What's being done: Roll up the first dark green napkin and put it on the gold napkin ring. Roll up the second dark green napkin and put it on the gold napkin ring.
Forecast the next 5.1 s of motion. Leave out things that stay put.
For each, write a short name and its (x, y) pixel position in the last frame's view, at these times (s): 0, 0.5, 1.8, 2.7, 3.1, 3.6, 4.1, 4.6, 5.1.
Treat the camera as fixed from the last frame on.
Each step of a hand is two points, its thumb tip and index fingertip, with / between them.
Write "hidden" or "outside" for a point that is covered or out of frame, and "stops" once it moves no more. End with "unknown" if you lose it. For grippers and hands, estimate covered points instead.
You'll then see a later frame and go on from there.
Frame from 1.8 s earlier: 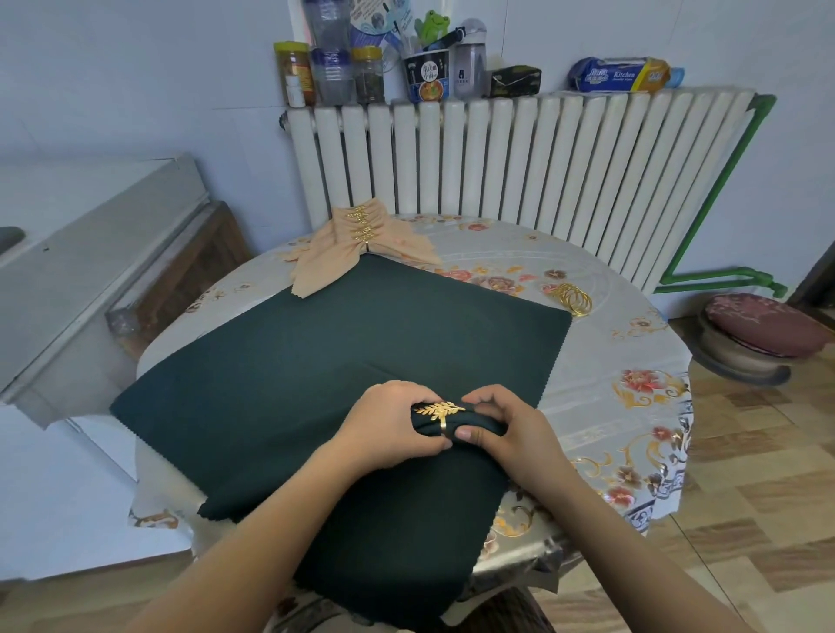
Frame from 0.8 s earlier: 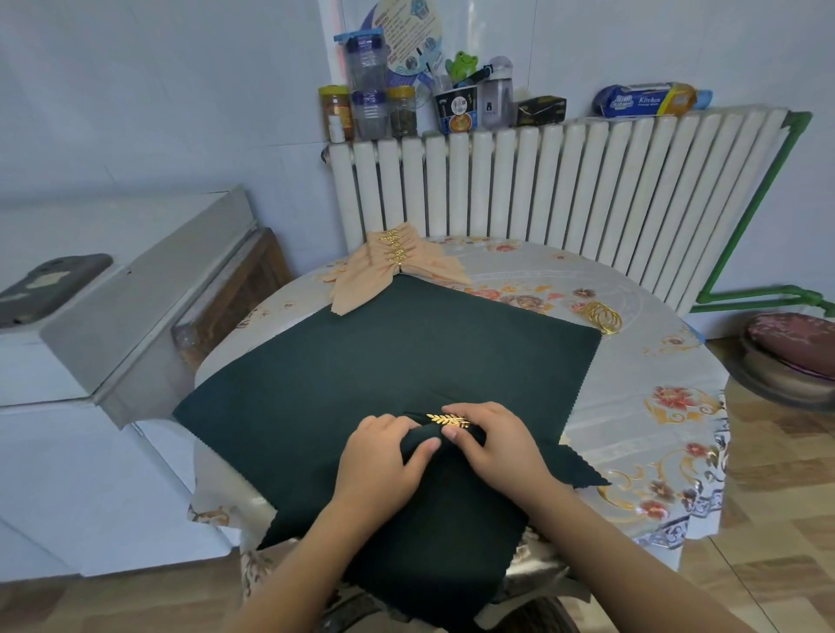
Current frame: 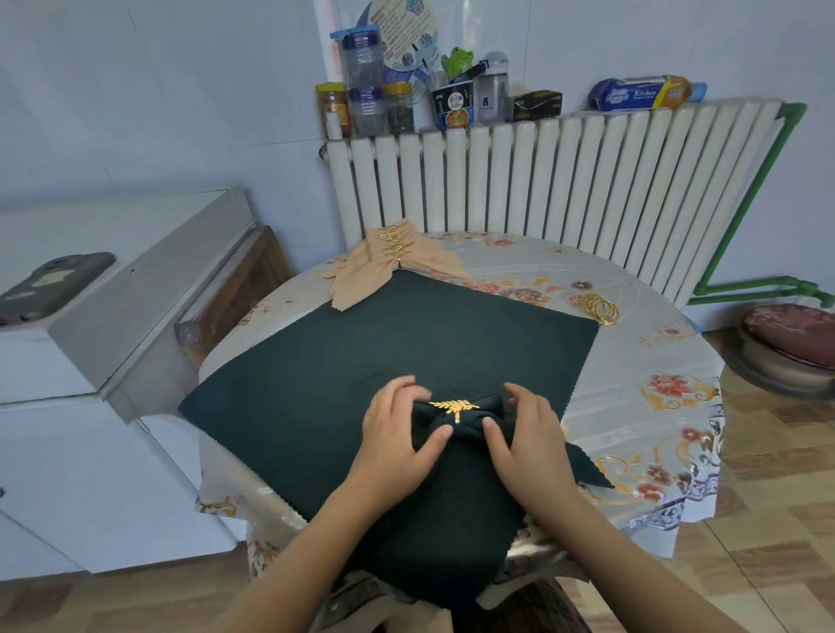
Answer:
dark green napkin bow with gold leaf ring: (458, 420) (473, 423) (454, 429) (460, 258) (465, 216) (455, 224) stops
left hand: (448, 424)/(436, 399) (454, 411)/(467, 382) (426, 401)/(420, 376) (430, 239)/(434, 236) (447, 208)/(446, 200) (442, 234)/(438, 209) (441, 230)/(434, 209) (437, 230)/(435, 201) (408, 300)/(400, 254)
right hand: (486, 415)/(505, 380) (481, 473)/(469, 462) (495, 384)/(491, 412) (493, 238)/(493, 245) (493, 197)/(491, 201) (469, 222)/(473, 214) (468, 223)/(472, 210) (459, 227)/(457, 209) (453, 299)/(447, 263)

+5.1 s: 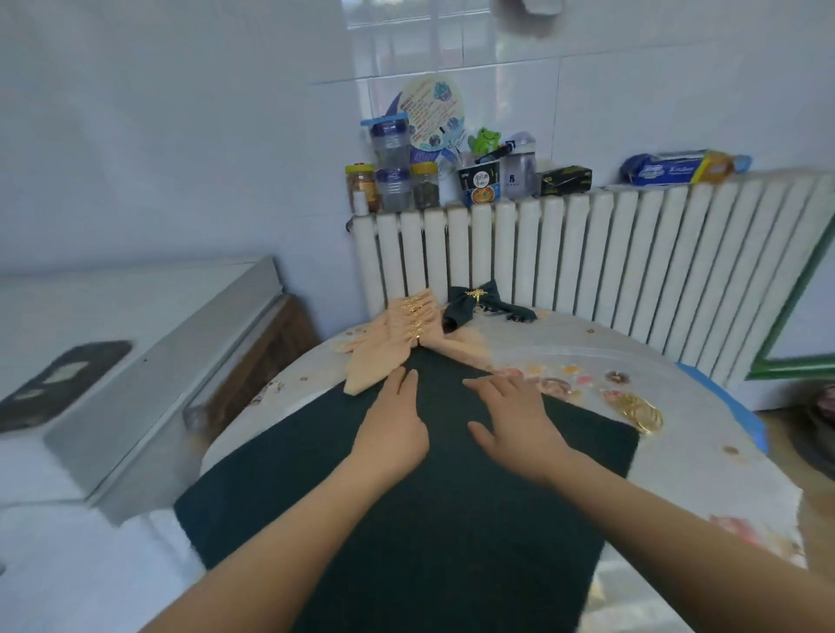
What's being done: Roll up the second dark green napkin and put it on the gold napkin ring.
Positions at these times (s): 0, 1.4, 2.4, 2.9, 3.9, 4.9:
dark green napkin: (437, 489) (426, 457) (423, 459) (423, 456) (422, 460) (423, 475)
left hand: (417, 407)/(413, 353) outside (396, 606)/(394, 617) outside outside (401, 615)/outside
right hand: (467, 409)/(462, 365) outside outside/(435, 626) outside outside (450, 629)/outside

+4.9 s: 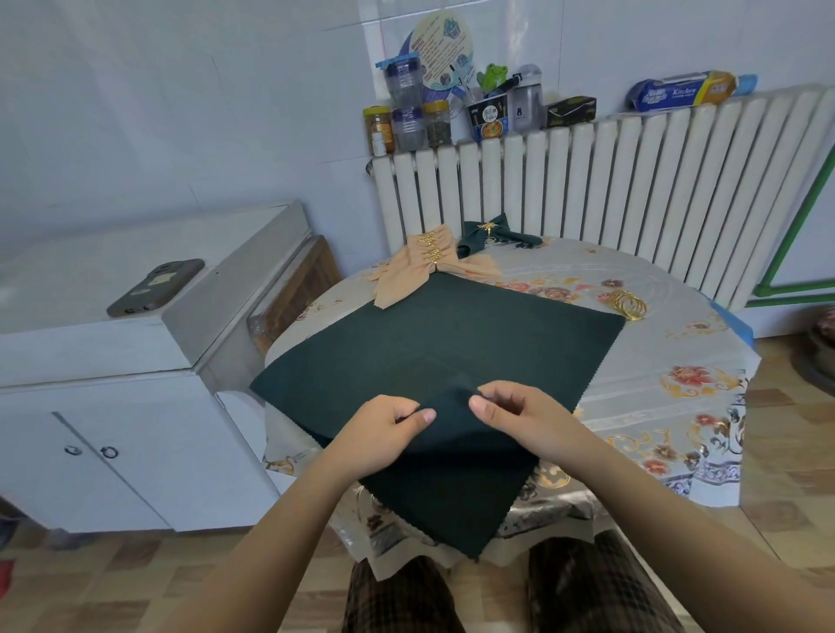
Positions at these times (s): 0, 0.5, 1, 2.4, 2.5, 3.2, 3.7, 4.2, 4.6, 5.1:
dark green napkin: (444, 385) (458, 404) (453, 414) (493, 409) (490, 408) (495, 403) (494, 399) (490, 392) (491, 384) (490, 380)
left hand: (432, 410)/(400, 433) (417, 378)/(395, 404) (397, 351)/(384, 375) (447, 327)/(448, 329) (454, 323)/(454, 326) (483, 317)/(474, 310) (482, 315)/(473, 315) (473, 311)/(474, 313) (474, 310)/(476, 310) (479, 315)/(479, 319)
right hand: (465, 399)/(472, 420) (508, 365)/(538, 389) (503, 358)/(541, 374) (554, 344)/(562, 339) (540, 338)/(551, 335) (513, 318)/(509, 313) (502, 310)/(504, 309) (500, 306)/(504, 311) (503, 304)/(501, 307) (506, 311)/(498, 318)

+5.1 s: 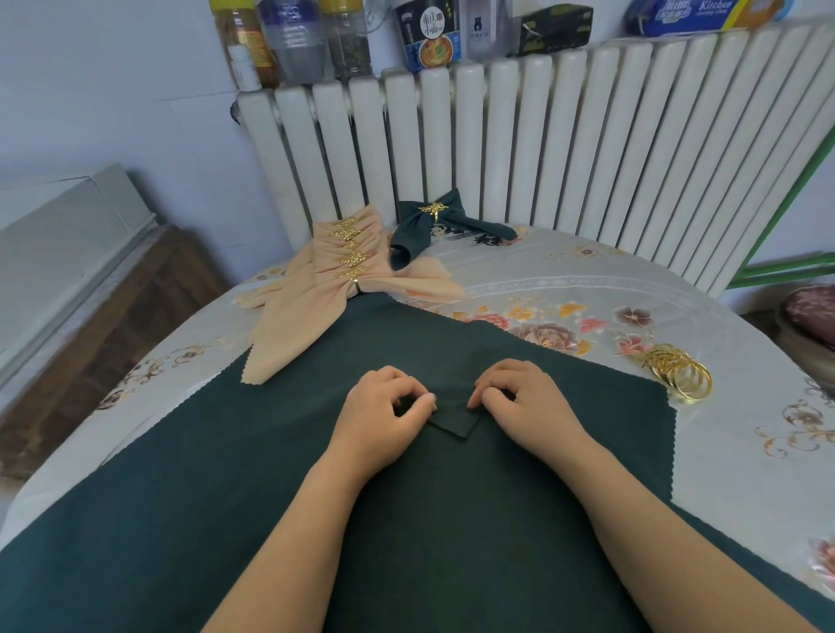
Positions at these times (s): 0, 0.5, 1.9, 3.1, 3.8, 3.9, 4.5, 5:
dark green napkin: (463, 548) (467, 525) (475, 632) outside outside outside outside outside
left hand: (434, 400)/(435, 409) (464, 417)/(454, 407) (450, 496)/(451, 490) (466, 623)/(449, 617) (472, 612)/(450, 590) outside outside/(474, 609) outside
right hand: (480, 390)/(469, 410) (453, 405)/(461, 396) (482, 504)/(490, 481) (515, 604)/(522, 587) (537, 598)/(542, 593) (546, 632)/(551, 627) outside/(520, 610) outside

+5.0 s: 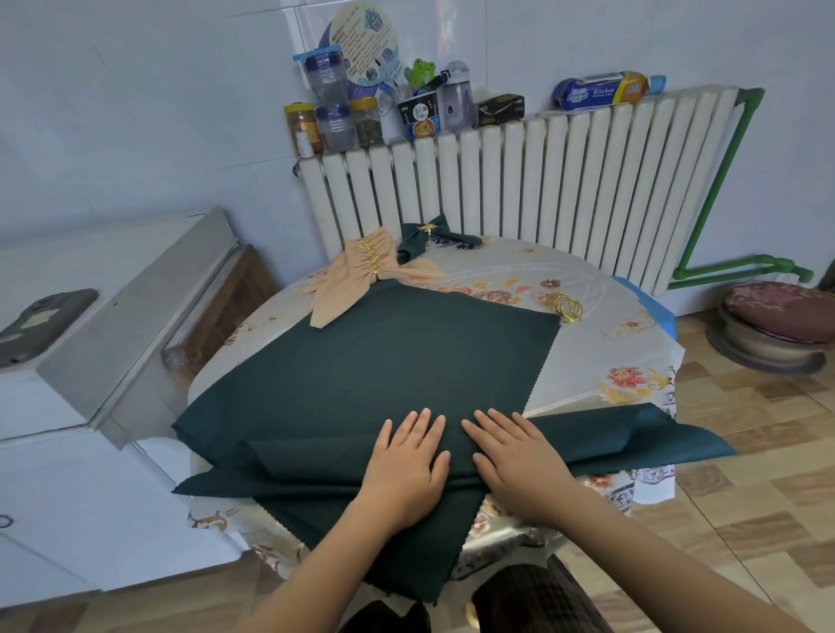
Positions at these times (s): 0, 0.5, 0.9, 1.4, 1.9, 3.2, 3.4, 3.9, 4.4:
dark green napkin: (458, 456) (458, 463) (453, 446) (452, 445) (452, 449) (394, 466) (390, 466) (408, 467) (418, 482)
left hand: (443, 445)/(438, 406) (444, 473)/(448, 437) (435, 433)/(443, 406) (430, 423)/(434, 398) (431, 440)/(431, 434) (376, 467)/(364, 437) (378, 468)/(356, 438) (396, 476)/(388, 489) (422, 517)/(414, 448)
right hand: (481, 450)/(462, 406) (474, 474)/(462, 453) (474, 431)/(460, 417) (468, 416)/(464, 406) (472, 426)/(474, 428) (394, 461)/(393, 446) (389, 464)/(387, 447) (411, 465)/(414, 443) (419, 476)/(429, 482)

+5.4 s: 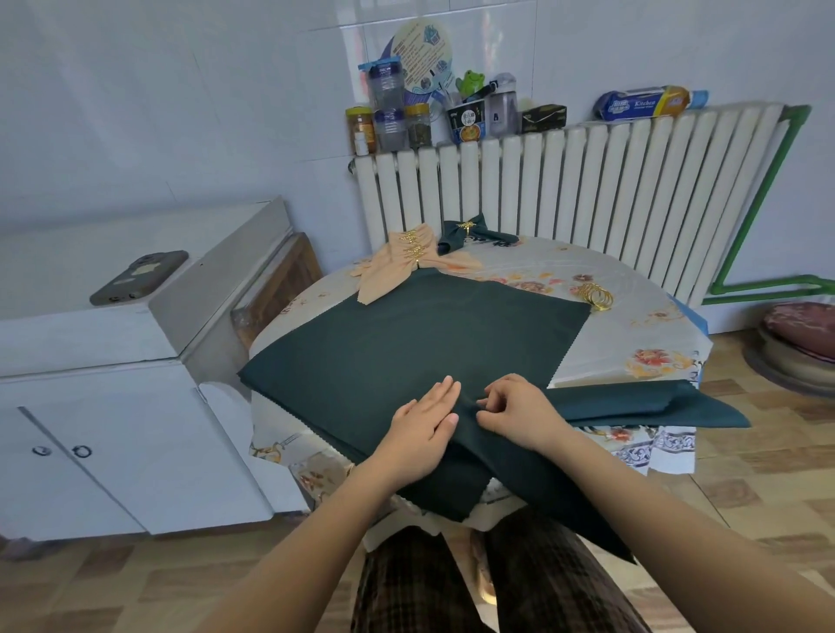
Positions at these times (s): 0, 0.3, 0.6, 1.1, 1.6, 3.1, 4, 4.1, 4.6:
dark green napkin: (470, 420) (480, 422) (488, 422) (500, 421) (501, 419) (488, 418) (485, 404) stops
left hand: (452, 410)/(458, 380) (465, 422)/(471, 391) (468, 424)/(477, 396) (474, 427)/(478, 396) (473, 403)/(470, 407) (480, 426)/(482, 387) (474, 399)/(488, 381) (472, 397)/(487, 379) (481, 409)/(487, 390)
right hand: (483, 417)/(495, 421) (489, 419)/(493, 411) (494, 425)/(500, 400) (517, 400)/(547, 398) (507, 386)/(514, 391) (499, 429)/(480, 415) (495, 413)/(485, 401) (494, 415)/(485, 400) (493, 401)/(486, 394)

